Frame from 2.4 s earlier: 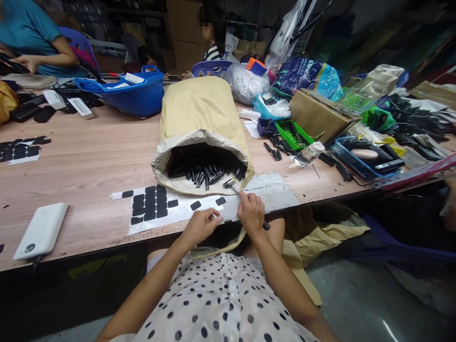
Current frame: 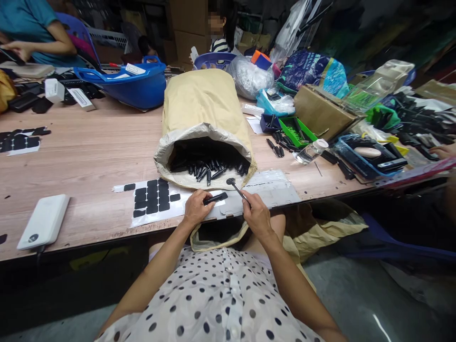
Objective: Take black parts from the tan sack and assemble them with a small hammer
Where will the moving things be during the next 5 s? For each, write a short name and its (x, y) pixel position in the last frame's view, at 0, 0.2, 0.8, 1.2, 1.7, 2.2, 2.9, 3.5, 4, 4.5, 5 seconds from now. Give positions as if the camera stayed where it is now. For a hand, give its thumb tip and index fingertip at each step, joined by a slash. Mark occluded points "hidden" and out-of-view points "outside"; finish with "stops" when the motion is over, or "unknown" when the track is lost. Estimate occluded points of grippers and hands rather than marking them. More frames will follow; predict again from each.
small metal hammer: (241, 194) (244, 190) (241, 189) (242, 189) (241, 189) (241, 189) (234, 202) (226, 204) (244, 191) (240, 191) (239, 190)
black plastic part: (216, 199) (215, 198) (222, 220) hidden hidden hidden hidden hidden hidden hidden hidden
black plastic part: hidden hidden hidden hidden (206, 176) (212, 190) (215, 198) (212, 199) (215, 199) (215, 205) hidden
left hand: (212, 202)/(212, 199) (212, 202)/(212, 199) (222, 221)/(222, 220) (215, 236)/(216, 231) (211, 178)/(205, 179) (210, 191)/(209, 189) (212, 202)/(214, 198) (212, 201)/(213, 199) (213, 202)/(213, 199) (216, 208)/(216, 206) (221, 231)/(222, 227)
right hand: (245, 200)/(238, 190) (249, 194)/(242, 187) (245, 195)/(241, 186) (245, 195)/(241, 186) (245, 195)/(240, 186) (244, 194)/(240, 185) (239, 207)/(232, 197) (232, 211)/(222, 200) (247, 194)/(241, 187) (241, 193)/(240, 187) (240, 193)/(240, 187)

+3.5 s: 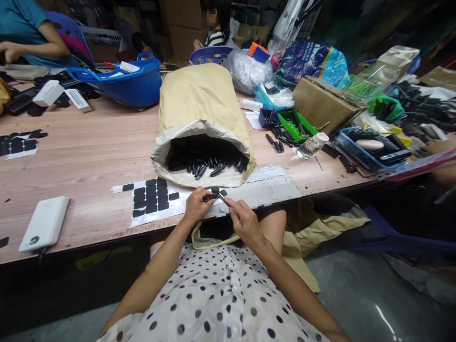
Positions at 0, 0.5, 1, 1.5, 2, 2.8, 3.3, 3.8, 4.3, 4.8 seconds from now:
small metal hammer: (226, 201) (244, 188) (240, 188) (239, 187) (238, 187) (241, 187) (227, 200) (225, 199) (241, 184) (239, 184)
black plastic part: hidden hidden hidden hidden (200, 171) (212, 194) (211, 195) (211, 194) (213, 194) (228, 231)
left hand: (212, 199)/(213, 197) (213, 199)/(213, 197) (216, 206)/(216, 204) (222, 228)/(222, 224) (201, 174)/(200, 172) (209, 195)/(209, 193) (209, 197)/(211, 195) (210, 197)/(211, 194) (210, 197)/(211, 194) (225, 232)/(228, 229)
right hand: (232, 209)/(221, 198) (247, 191)/(241, 184) (241, 190)/(240, 184) (240, 190)/(240, 184) (239, 189)/(238, 183) (242, 189)/(238, 185) (232, 205)/(223, 195) (231, 202)/(222, 193) (242, 187)/(238, 181) (240, 187)/(237, 180)

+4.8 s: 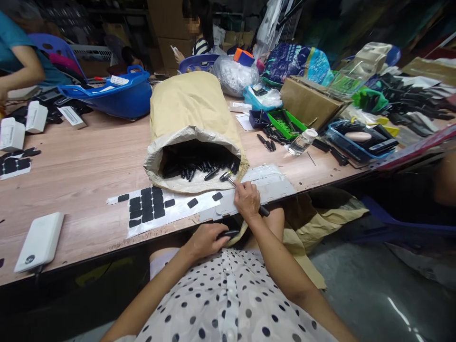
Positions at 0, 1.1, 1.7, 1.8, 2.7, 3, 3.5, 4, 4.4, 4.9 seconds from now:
small metal hammer: (236, 186) (235, 186) (236, 186) (236, 186) (221, 202) (224, 200) (223, 203) (219, 209) (237, 186) (236, 185)
black plastic part: hidden (210, 174) (202, 202) (203, 204) (205, 199) (205, 198) (206, 199) (204, 200) (206, 200) (223, 220)
left hand: (225, 235)/(228, 232) (208, 178)/(208, 176) (206, 202)/(204, 201) (207, 204)/(206, 201) (204, 202)/(207, 198) (204, 202)/(206, 196) (206, 201)/(207, 199) (205, 202)/(208, 200) (206, 202)/(207, 199) (222, 222)/(224, 219)
right hand: (237, 189)/(233, 182) (236, 189)/(233, 182) (237, 189)/(234, 182) (238, 188)/(234, 181) (227, 207)/(217, 198) (229, 205)/(219, 196) (229, 207)/(218, 199) (224, 211)/(213, 203) (240, 189)/(233, 183) (239, 188)/(234, 181)

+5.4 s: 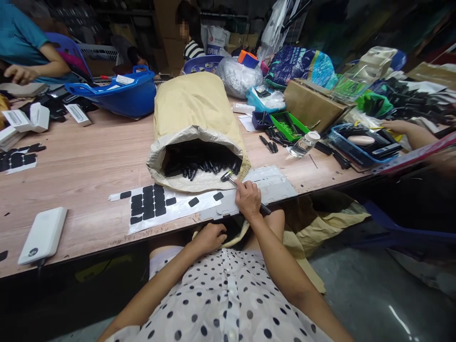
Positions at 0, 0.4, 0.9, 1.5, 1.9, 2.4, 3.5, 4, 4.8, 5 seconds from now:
small metal hammer: (237, 185) (237, 185) (236, 185) (236, 186) (230, 193) (226, 196) (236, 185) stops
black plastic part: hidden hidden (182, 174) (210, 192) (210, 191) (210, 192) (215, 201) hidden hidden hidden
left hand: (223, 233)/(227, 231) (179, 174)/(181, 171) (184, 178)/(184, 175) (211, 194)/(211, 191) (212, 193)/(212, 192) (212, 193)/(213, 192) (220, 203)/(219, 202) (218, 232)/(219, 229) (177, 172)/(175, 163) (179, 173)/(179, 167)
right hand: (239, 188)/(235, 181) (239, 188)/(234, 181) (237, 189)/(234, 182) (238, 188)/(234, 181) (235, 196)/(226, 186) (231, 201)/(222, 191) (239, 186)/(233, 180) stops

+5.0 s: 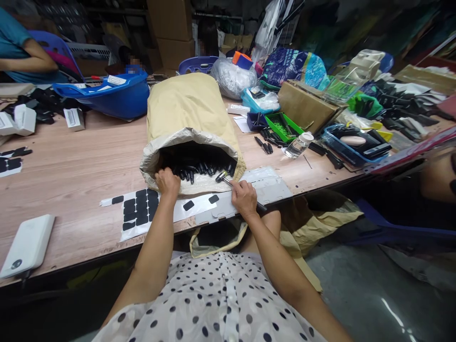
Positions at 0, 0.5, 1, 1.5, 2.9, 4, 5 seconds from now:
small metal hammer: (232, 185) (232, 185) (230, 188) (221, 198) (233, 184) stops
black plastic part: hidden (205, 192) (203, 193) (204, 193) (232, 235) hidden hidden
black plastic part: hidden hidden hidden hidden hidden (192, 177) (208, 198)
left hand: (174, 175)/(173, 170) (206, 194)/(207, 192) (204, 195)/(206, 192) (206, 194)/(207, 191) (231, 236)/(234, 233) (208, 187)/(206, 186) (209, 199)/(209, 198)
right hand: (234, 188)/(229, 181) (234, 188)/(229, 182) (233, 192)/(226, 183) (225, 202)/(216, 192) (236, 187)/(230, 181) (235, 187)/(230, 181) (232, 185)/(230, 181)

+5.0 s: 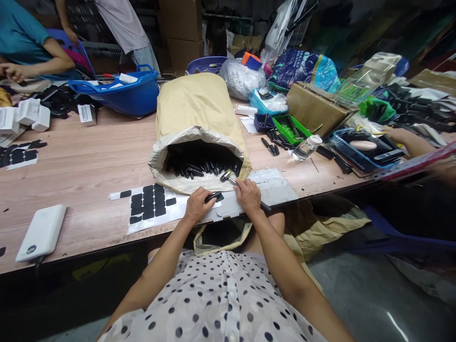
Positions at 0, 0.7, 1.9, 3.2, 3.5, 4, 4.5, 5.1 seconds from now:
small metal hammer: (237, 184) (228, 199) (237, 186) (237, 185) (237, 185) (237, 186) (232, 196) (229, 199)
black plastic part: hidden hidden hidden (197, 173) (199, 176) (212, 196) stops
left hand: (213, 198)/(213, 197) (213, 198)/(214, 196) (219, 206)/(220, 204) (198, 178)/(201, 172) (198, 179)/(199, 176) (212, 199)/(213, 194) stops
right hand: (236, 186)/(234, 181) (232, 202)/(225, 193) (238, 186)/(235, 182) (237, 186)/(235, 182) (237, 186)/(234, 183) (237, 185)/(234, 182) (235, 197)/(228, 193) (231, 200)/(224, 195)

